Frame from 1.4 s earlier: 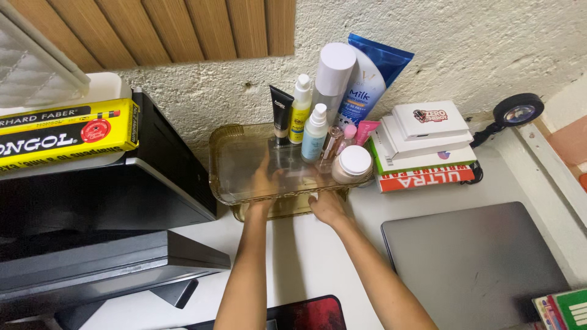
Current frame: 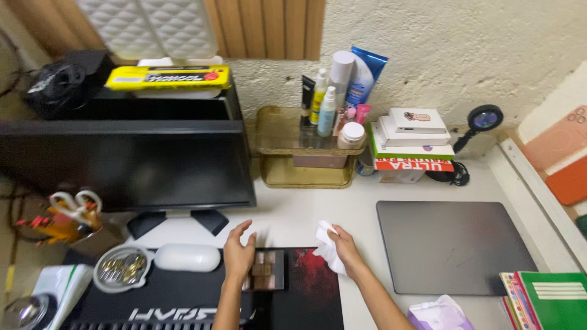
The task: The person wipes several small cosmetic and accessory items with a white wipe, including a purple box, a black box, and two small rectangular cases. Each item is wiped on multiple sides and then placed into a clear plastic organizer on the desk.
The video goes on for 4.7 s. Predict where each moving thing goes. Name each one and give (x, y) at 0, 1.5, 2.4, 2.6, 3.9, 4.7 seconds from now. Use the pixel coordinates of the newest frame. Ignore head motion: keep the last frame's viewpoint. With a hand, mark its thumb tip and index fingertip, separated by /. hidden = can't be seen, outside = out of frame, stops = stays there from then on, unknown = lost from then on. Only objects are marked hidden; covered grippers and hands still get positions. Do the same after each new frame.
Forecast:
white wipe: (327, 248) (332, 289) (316, 283) (336, 281) (325, 264) (327, 244)
black eyeshadow palette: (264, 270) (298, 276) (335, 285) (315, 292) (314, 257) (318, 294)
left hand: (254, 235)/(249, 221) (288, 280)/(282, 275) (300, 296)/(304, 285) (306, 293)/(309, 288) (318, 282)/(317, 244) (287, 266)/(330, 236)
right hand: (329, 231)/(322, 227) (327, 268)/(323, 264) (297, 301)/(305, 272) (314, 295)/(324, 266) (328, 291)/(327, 258) (319, 300)/(327, 230)

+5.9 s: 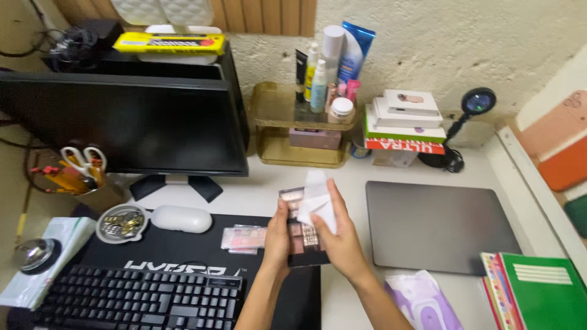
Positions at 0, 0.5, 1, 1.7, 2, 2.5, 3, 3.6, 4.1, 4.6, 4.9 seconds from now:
white wipe: (317, 204) (315, 205) (311, 226) (316, 213) (325, 208) (317, 246) (327, 214) (324, 229) (325, 240) (347, 209) (353, 208)
black eyeshadow palette: (305, 227) (324, 248) (301, 208) (319, 219) (328, 224) (306, 190) (320, 215) (317, 205) (313, 199) (327, 220) (330, 218)
left hand: (280, 202)/(304, 203) (321, 211)/(326, 201) (293, 187)/(307, 178) (333, 204)/(330, 180) (329, 201)/(309, 169) (305, 175)/(288, 151) (325, 193)/(307, 165) (321, 188)/(303, 163) (315, 181)/(285, 156) (332, 197)/(309, 163) (332, 211)/(328, 197)
right hand: (315, 215)/(330, 180) (333, 215)/(332, 187) (318, 245)/(322, 206) (326, 220)/(342, 181) (340, 204)/(335, 176) (330, 234)/(320, 210) (341, 204)/(327, 190) (338, 222)/(323, 208) (337, 228)/(320, 218) (355, 208)/(346, 194) (363, 208)/(368, 182)

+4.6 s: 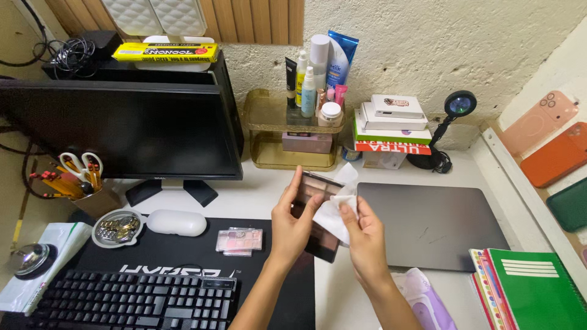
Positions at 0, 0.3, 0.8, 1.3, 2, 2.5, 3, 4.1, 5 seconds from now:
white wipe: (338, 207) (343, 206) (346, 191) (335, 199) (340, 200) (335, 196) (338, 196) (357, 200) (328, 187)
black eyeshadow palette: (317, 216) (321, 216) (324, 205) (321, 213) (320, 212) (319, 211) (317, 211) (329, 210) (323, 221)
left hand: (322, 194)/(300, 163) (322, 208)/(319, 195) (323, 212)/(320, 196) (325, 215)/(323, 201) (324, 217)/(323, 202) (322, 215)/(320, 202) (317, 207)/(315, 198) (305, 206)/(300, 198) (330, 215)/(326, 213)
right hand: (344, 206)/(337, 193) (352, 205)/(357, 181) (359, 208)/(351, 185) (346, 217)/(337, 195) (341, 215)/(333, 193) (345, 209)/(337, 189) (344, 206)/(350, 182) (362, 195)/(352, 180) (348, 201)/(330, 176)

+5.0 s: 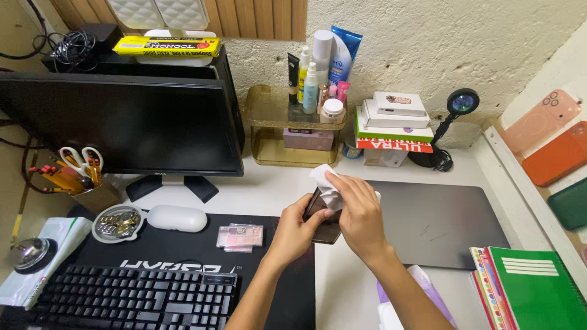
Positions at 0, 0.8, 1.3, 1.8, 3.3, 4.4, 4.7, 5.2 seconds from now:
white wipe: (327, 184) (333, 186) (317, 185) (335, 179) (331, 236) (326, 225) (336, 235) (320, 216)
black eyeshadow palette: (322, 218) (322, 214) (318, 221) (315, 207) (286, 203) (309, 202) (310, 210) (308, 196)
left hand: (329, 212)/(325, 210) (331, 211)/(326, 208) (326, 213)/(320, 211) (313, 201)/(316, 195) (262, 191)/(297, 174) (301, 198)/(290, 174) (301, 199)/(310, 195) (284, 195)/(326, 199)
right hand: (347, 198)/(330, 173) (350, 204)/(338, 175) (335, 204)/(324, 174) (349, 191)/(347, 162) (329, 210)/(321, 203) (327, 222)/(332, 201) (338, 211)/(328, 201) (306, 244)/(307, 210)

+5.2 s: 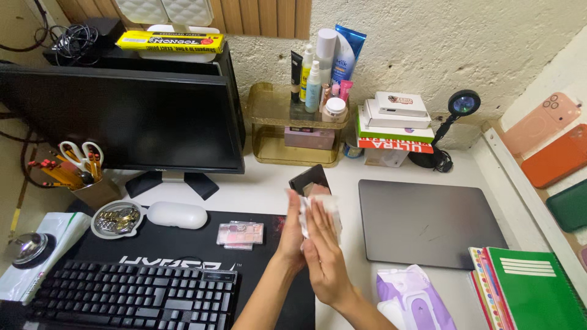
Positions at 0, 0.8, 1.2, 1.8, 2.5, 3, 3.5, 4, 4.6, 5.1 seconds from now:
white wipe: (321, 215) (327, 192) (325, 234) (308, 253) stops
black eyeshadow palette: (310, 194) (315, 232) (286, 226) (305, 193) (322, 159) (310, 144) (314, 148) (313, 147) (317, 143) (317, 143)
left hand: (287, 193)/(328, 198) (314, 223)/(321, 218) (288, 215)/(291, 214) (302, 216)/(294, 184) (320, 172)/(299, 133) (301, 151)/(292, 143) (305, 153)/(294, 150) (305, 156)/(295, 149) (302, 155)/(291, 142) (277, 181)/(270, 167)
right hand: (308, 242)/(309, 208) (333, 196)/(329, 185) (324, 220)/(325, 209) (328, 209)/(322, 207) (337, 172)/(339, 167) (328, 156)/(334, 150) (318, 163)/(334, 153) (318, 165)/(331, 153) (321, 167)/(332, 155) (302, 196)/(300, 188)

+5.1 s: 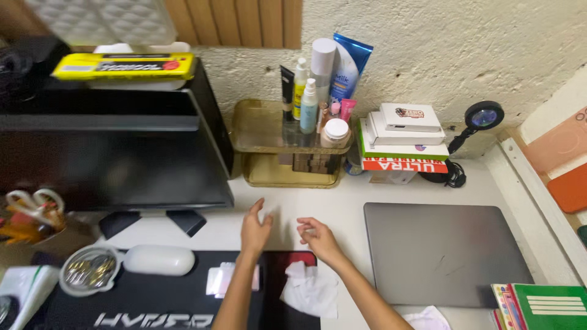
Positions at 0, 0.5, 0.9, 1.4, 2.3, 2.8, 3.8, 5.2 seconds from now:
white wipe: (310, 290) (302, 289) (303, 287) (296, 248) (315, 246) (335, 218) (324, 244) (317, 222)
long clear case of pink makeup: (226, 280) (237, 279) (241, 281) (275, 275) (321, 251) (309, 277) (298, 307) (305, 292)
left hand: (271, 215)/(262, 198) (228, 281)/(203, 265) (232, 282)/(224, 278) (270, 276)/(267, 258) (269, 283)/(291, 257) (309, 297)/(303, 267) (311, 305)/(265, 260) (295, 282)/(309, 266)
right hand: (300, 231)/(297, 221) (291, 286)/(291, 271) (312, 297)/(304, 286) (305, 271)/(301, 254) (302, 314)/(296, 281) (328, 281)/(333, 243) (322, 295)/(305, 291) (326, 282)/(330, 247)

